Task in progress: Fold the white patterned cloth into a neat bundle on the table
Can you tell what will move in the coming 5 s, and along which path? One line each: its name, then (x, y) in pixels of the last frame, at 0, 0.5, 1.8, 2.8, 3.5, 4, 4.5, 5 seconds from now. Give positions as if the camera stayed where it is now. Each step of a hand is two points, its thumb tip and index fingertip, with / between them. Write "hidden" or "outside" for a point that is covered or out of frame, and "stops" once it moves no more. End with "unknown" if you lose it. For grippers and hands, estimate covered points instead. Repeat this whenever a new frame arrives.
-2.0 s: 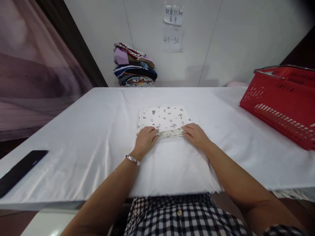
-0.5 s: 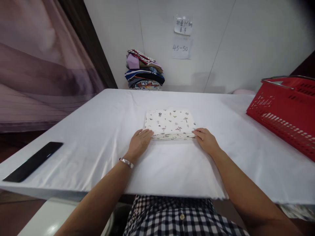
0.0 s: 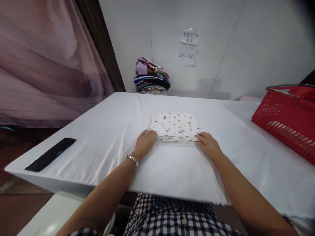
left hand: (154, 139)/(158, 137) (156, 138)/(158, 135) (166, 134)/(165, 129) (166, 131)/(164, 126) (164, 123)/(160, 120) (155, 121)/(151, 121) (152, 122)/(151, 123) (153, 118)/(151, 120)
right hand: (200, 140)/(194, 137) (199, 141)/(193, 137) (184, 141)/(178, 135) (180, 134)/(179, 126) (184, 127)/(186, 122) stops

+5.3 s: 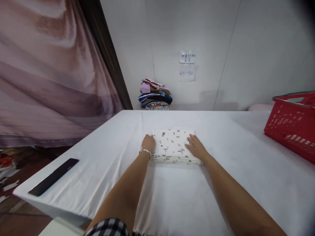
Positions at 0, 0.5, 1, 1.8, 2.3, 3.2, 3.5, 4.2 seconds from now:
left hand: (152, 136)/(151, 137) (154, 135)/(153, 131) (162, 137)/(158, 132) (163, 138)/(157, 133) (161, 138)/(158, 133) (167, 159)/(169, 155) (168, 161)/(170, 153) (167, 160)/(170, 156)
right hand: (186, 145)/(186, 139) (186, 144)/(186, 138) (186, 145)/(187, 138) (183, 135)/(184, 133) (187, 157)/(182, 154) (183, 158)/(180, 156) (183, 161)/(179, 155) (184, 160)/(180, 157)

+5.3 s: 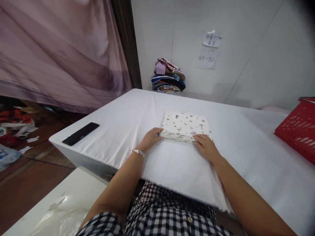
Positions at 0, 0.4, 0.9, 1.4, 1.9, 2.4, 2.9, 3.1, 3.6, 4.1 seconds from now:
left hand: (162, 137)/(164, 130) (162, 136)/(162, 130) (161, 136)/(160, 135) stops
right hand: (196, 141)/(192, 137) (190, 139)/(187, 136) (165, 132)/(165, 135) (167, 133)/(164, 133) (167, 132)/(164, 134) (165, 133)/(164, 134) stops

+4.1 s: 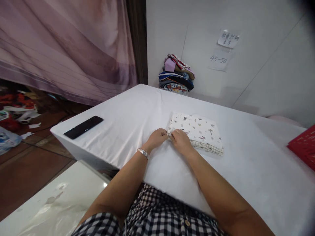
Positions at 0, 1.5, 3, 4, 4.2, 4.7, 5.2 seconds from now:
left hand: (167, 137)/(167, 139) (166, 135)/(166, 139) (169, 137)/(178, 137) (184, 137)/(184, 138) (184, 138)/(184, 139) (184, 141)/(185, 140) (181, 134)/(176, 138)
right hand: (171, 136)/(171, 137) (170, 136)/(171, 138) (219, 151)/(215, 146) (214, 146)/(210, 144) (213, 148)/(208, 146) (208, 148)/(205, 142) (204, 151)/(198, 144)

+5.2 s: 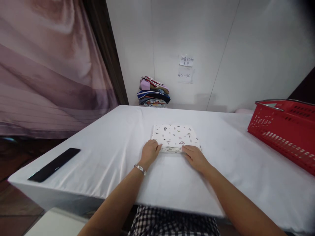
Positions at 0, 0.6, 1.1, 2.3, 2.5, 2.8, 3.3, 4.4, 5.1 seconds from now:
left hand: (162, 144)/(159, 149) (172, 154)/(174, 146) (156, 137)/(155, 140) (156, 139)/(151, 141) (156, 139)/(152, 142) (154, 139)/(152, 143) (156, 140)/(153, 139) (155, 131)/(155, 138) (152, 128)/(154, 135)
right hand: (186, 155)/(180, 149) (186, 148)/(183, 143) (188, 149)/(187, 144) stops

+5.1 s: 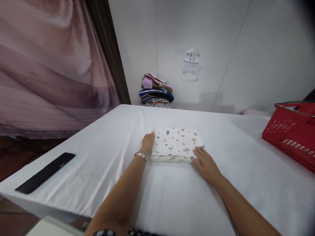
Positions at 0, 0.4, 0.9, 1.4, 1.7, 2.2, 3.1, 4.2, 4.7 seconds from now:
left hand: (153, 132)/(155, 139) (155, 132)/(157, 137) (156, 129)/(156, 136) (156, 131)/(155, 132) (157, 135)/(155, 133) (160, 155)/(160, 152) (160, 153)/(162, 157) (153, 158)/(150, 158) (152, 157)/(150, 159)
right hand: (193, 158)/(192, 151) (193, 159)/(192, 151) (193, 159)/(192, 151) (193, 158)/(192, 150) (193, 158)/(192, 151) (194, 159)/(191, 153) (178, 158)/(174, 156) (160, 156)/(159, 158) (158, 154)/(156, 157)

